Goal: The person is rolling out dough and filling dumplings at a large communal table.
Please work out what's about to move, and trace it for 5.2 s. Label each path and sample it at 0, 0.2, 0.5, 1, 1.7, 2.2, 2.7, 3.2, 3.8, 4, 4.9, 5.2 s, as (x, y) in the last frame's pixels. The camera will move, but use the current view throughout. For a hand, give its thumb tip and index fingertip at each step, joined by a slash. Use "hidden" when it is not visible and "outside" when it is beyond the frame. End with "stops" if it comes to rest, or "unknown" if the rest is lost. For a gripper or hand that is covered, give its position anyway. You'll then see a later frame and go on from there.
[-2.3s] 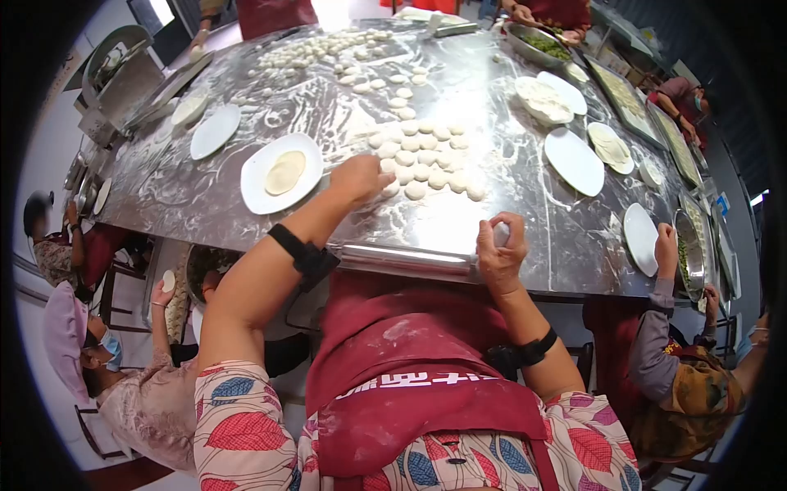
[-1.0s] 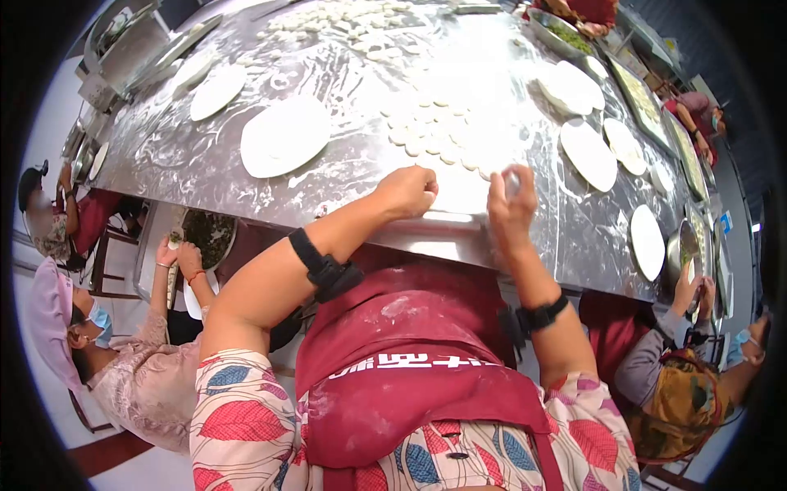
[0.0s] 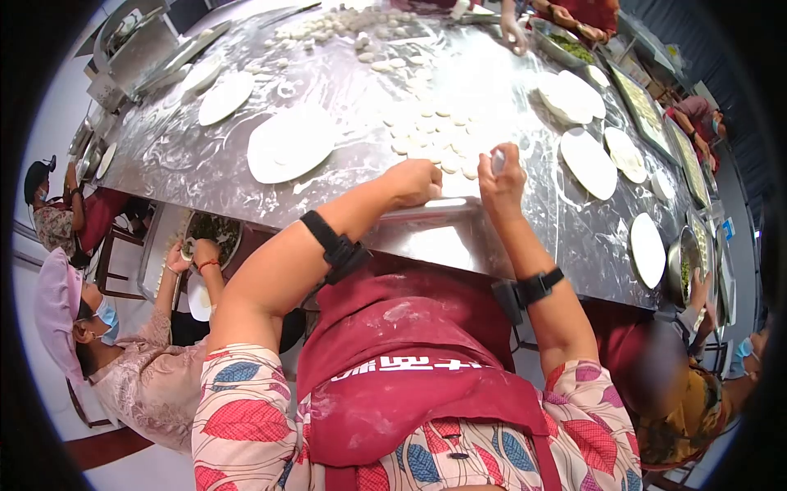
steel rolling pin with handle: (424, 209) (423, 240) (426, 210) (427, 223) (423, 235) (426, 231) (426, 224) (423, 245) (405, 238) (411, 240) (431, 232) (426, 236)
round piece of dough: (440, 194) (444, 205) (444, 193) (447, 201) (448, 207) (445, 207) (444, 202) (439, 207) (298, 143) stops
round piece of dough: (417, 155) (417, 155) (417, 155) (417, 155) (417, 155) (417, 155) (417, 155) (417, 155) (417, 155) (417, 155) (406, 224) (395, 224)
left hand: (433, 193)/(434, 189) (431, 194)/(432, 190) (434, 190)/(434, 187) (440, 199)/(439, 196) (439, 204)/(435, 201) (438, 200)/(435, 196) (434, 196)/(435, 193) (437, 195)/(436, 192) (308, 126)/(304, 125) (415, 162)/(406, 156) (439, 211)/(435, 206) (423, 201)/(425, 198)
right hand: (489, 158)/(499, 153) (500, 210)/(509, 206) (486, 153)/(497, 147) (491, 172)/(504, 167) (496, 193)/(507, 188) (495, 185)/(507, 180) (492, 174)/(504, 171) (499, 218)/(508, 213) (495, 213)/(506, 209) (498, 209)/(508, 206) (493, 182)/(499, 182) (497, 194)/(504, 194)

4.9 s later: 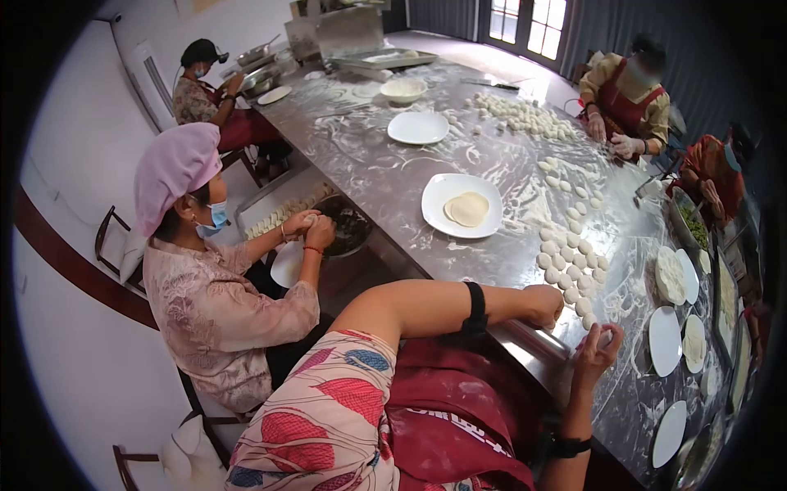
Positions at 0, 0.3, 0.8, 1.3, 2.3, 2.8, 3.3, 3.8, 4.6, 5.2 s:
steel rolling pin with handle: (536, 340) (530, 341) (533, 335) (540, 325) (525, 341) (527, 345) (525, 344) (524, 346) (542, 328) (528, 337)
round piece of dough: (550, 327) (538, 323) (547, 317) (557, 309) (548, 317) (553, 323) (553, 329) (549, 331) (561, 321) (551, 324)
left hand: (547, 327)/(546, 322) (539, 313)/(541, 312) (543, 312)/(543, 313) (549, 312)/(548, 310) (541, 311)/(540, 307) (546, 315)/(546, 313) (545, 316)/(547, 315) (549, 317)/(548, 313) (558, 320)/(554, 315) (549, 322)/(546, 316)
right hand: (599, 325)/(603, 328) (596, 336)/(601, 337) (602, 319)/(606, 320) (601, 304)/(603, 304) (593, 341)/(599, 341) (590, 348)/(596, 347) (589, 348)/(597, 347) (587, 349)/(597, 348) (602, 308)/(612, 309) (596, 332)/(603, 329)

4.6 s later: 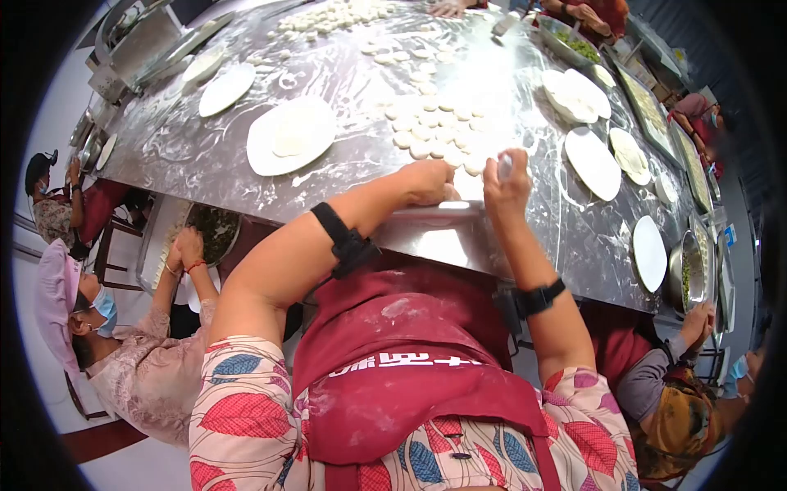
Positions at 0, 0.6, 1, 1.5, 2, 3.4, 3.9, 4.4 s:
steel rolling pin with handle: (430, 212) (425, 227) (401, 234) (409, 237) (420, 241) stops
round piece of dough: (451, 194) (443, 202) (306, 123) (275, 128) stops
round piece of dough: (403, 140) (403, 140) (403, 140) (403, 140) (403, 149) (433, 212) stops
left hand: (449, 194)/(442, 190) (437, 201)/(432, 197) (313, 118)/(311, 117) (404, 137)/(393, 129) (409, 151)/(395, 138) (434, 202)/(433, 196) (431, 196)/(430, 192) (428, 199)/(428, 200)
right hand: (492, 158)/(505, 155) (500, 187)/(507, 180) (498, 210)/(508, 208) (496, 210)/(507, 207) (498, 210)/(510, 206) (501, 192)/(509, 195) (496, 212)/(507, 208) (497, 214)/(508, 208)

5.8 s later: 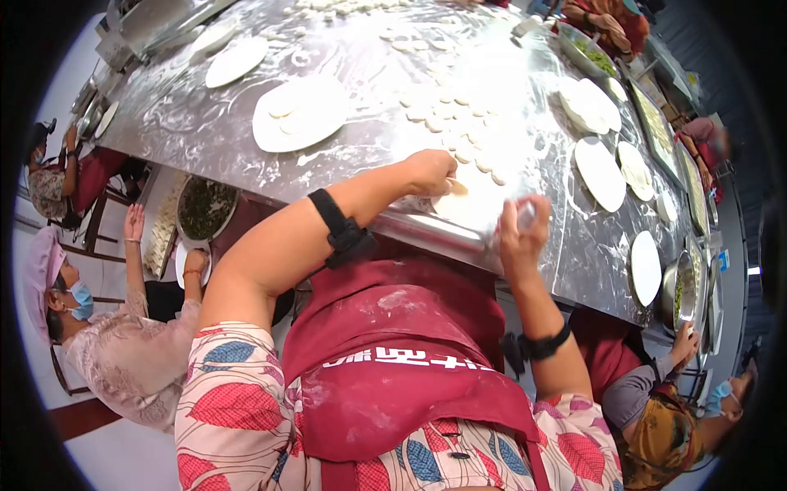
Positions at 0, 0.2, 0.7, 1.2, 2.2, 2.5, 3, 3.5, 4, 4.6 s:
steel rolling pin with handle: (430, 230) (437, 206) (438, 205) (439, 198) (430, 232) (409, 228) (413, 226) (429, 230) (434, 223) (444, 202)
round piece of dough: (453, 196) (455, 188) (454, 187) (456, 183) (442, 192) (393, 148) (302, 123) stops
round piece of dough: (450, 142) (450, 142) (450, 142) (450, 142) (450, 142) (450, 142) (450, 142) (454, 174) (456, 198) (452, 185)
left hand: (446, 188)/(446, 184) (446, 186)/(445, 182) (449, 185)/(447, 181) (450, 178)/(448, 175) (446, 191)/(439, 181) (392, 136)/(388, 127) (381, 122)/(374, 115) (453, 171)/(446, 156) (446, 184)/(445, 179) (445, 182)/(442, 177)
right hand: (509, 206)/(519, 202) (508, 158)/(520, 154) (507, 157)/(519, 154) (506, 149)/(517, 145) (512, 207)/(520, 204) (509, 212)/(520, 212) (509, 212)/(521, 210) (508, 214)/(521, 211) (510, 191)/(524, 189) (509, 158)/(521, 155)

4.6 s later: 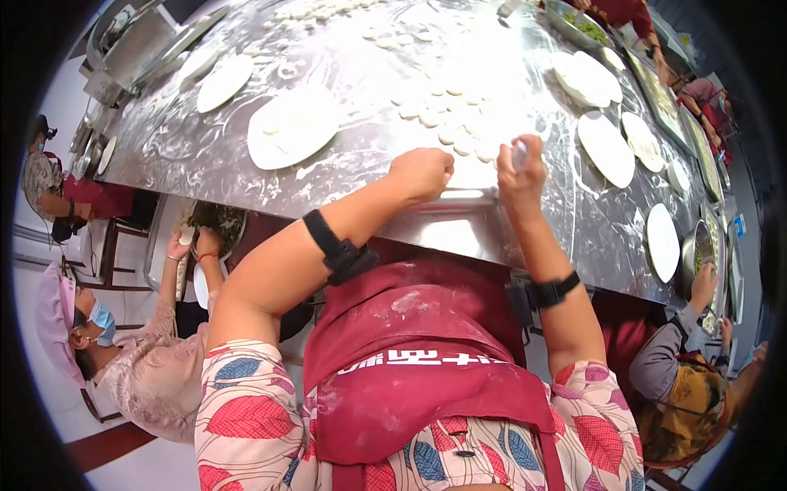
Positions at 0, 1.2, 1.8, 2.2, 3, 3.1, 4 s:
steel rolling pin with handle: (445, 199) (430, 228) (438, 207) (431, 229) (438, 198) (434, 225) (439, 205)
round piece of dough: (445, 184) (439, 193) (456, 183) (451, 191) (460, 181) (450, 192) (464, 181)
right hand: (506, 145)/(518, 141) (511, 201)/(524, 197) (507, 159)/(521, 153) (511, 195)/(525, 190) (503, 146)/(519, 140) (512, 190)/(526, 183) (507, 153)/(522, 148)

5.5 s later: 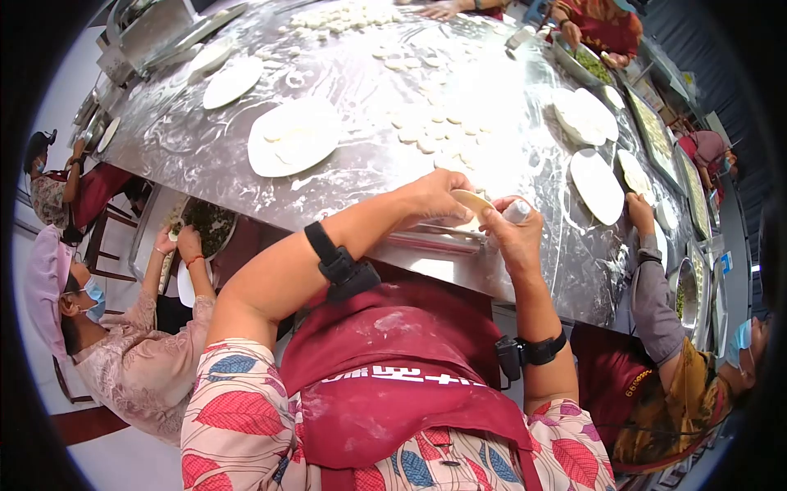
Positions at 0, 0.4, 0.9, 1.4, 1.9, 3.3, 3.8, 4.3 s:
steel rolling pin with handle: (427, 238) (427, 239) (419, 239) (414, 208) (416, 254) (415, 251) (424, 221) (399, 244)
round piece of dough: (471, 206) (468, 207) (447, 203) (428, 195) (430, 209) (431, 202) (435, 193) (321, 120)
left hand: (471, 218)/(472, 203) (469, 224)/(472, 215) (440, 205)/(437, 202) (426, 191)/(424, 185) (427, 192)/(423, 186) (428, 182)/(428, 176) (424, 195)/(416, 188) (317, 109)/(311, 109)
right hand: (487, 208)/(490, 210) (487, 209)/(490, 210) (488, 207)/(497, 199) (480, 153)/(494, 157) (495, 230)/(505, 235) (493, 229)/(503, 232) (492, 185)/(501, 186) (493, 228)/(505, 229)

